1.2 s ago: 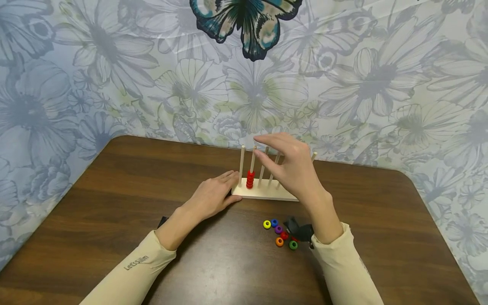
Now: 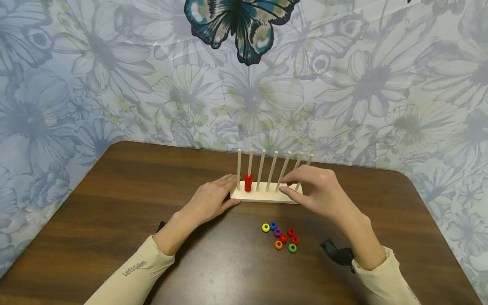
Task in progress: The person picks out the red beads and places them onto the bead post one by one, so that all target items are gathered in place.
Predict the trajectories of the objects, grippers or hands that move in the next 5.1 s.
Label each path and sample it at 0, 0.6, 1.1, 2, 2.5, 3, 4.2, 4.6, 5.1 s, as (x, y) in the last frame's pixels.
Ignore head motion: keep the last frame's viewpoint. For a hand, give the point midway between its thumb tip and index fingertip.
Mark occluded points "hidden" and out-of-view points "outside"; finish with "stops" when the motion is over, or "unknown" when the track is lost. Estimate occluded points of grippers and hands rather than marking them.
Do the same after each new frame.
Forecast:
red wooden bead: (284, 240) (284, 240) (285, 234) (283, 219) (281, 202) (273, 168) (251, 149) stops
right hand: (276, 188) (285, 222) (274, 235) (275, 221) (272, 205) (264, 170) (241, 150) (242, 152) (242, 154)

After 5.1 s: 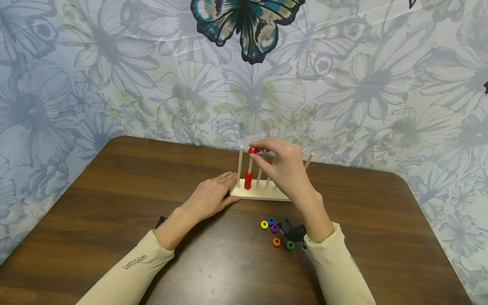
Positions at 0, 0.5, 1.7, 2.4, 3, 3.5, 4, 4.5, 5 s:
red wooden bead: (252, 151) (251, 170) stops
red wooden bead: (291, 229) (291, 229) (291, 229) (290, 228) (290, 218) (289, 204) (284, 183) (264, 145) (256, 145)
right hand: (244, 151) (248, 148) (282, 206) (281, 228) (280, 220) (281, 206) (275, 184) (256, 145) (248, 145)

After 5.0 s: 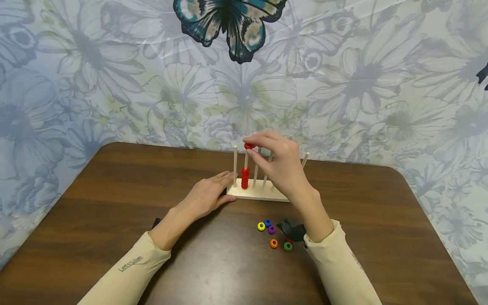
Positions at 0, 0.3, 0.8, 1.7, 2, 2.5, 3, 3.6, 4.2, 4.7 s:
red wooden bead: (249, 146) (248, 150) (246, 167) stops
red wooden bead: (291, 239) (291, 239) (291, 239) (291, 239) (291, 239) (290, 239) (289, 234) (290, 226) (280, 188) (261, 154)
right hand: (239, 147) (238, 150) (241, 149) (273, 195) (284, 214) (280, 238) (279, 238) (280, 230) (269, 191) (251, 156)

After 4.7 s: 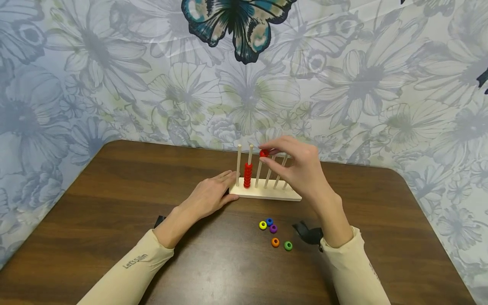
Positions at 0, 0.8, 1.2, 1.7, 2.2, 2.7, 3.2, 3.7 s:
red wooden bead: (265, 153) (253, 143) (251, 148) (250, 155) (250, 163) stops
right hand: (255, 155) (243, 142) (242, 150) (242, 148) (250, 144) (286, 148) (304, 148) (296, 152)

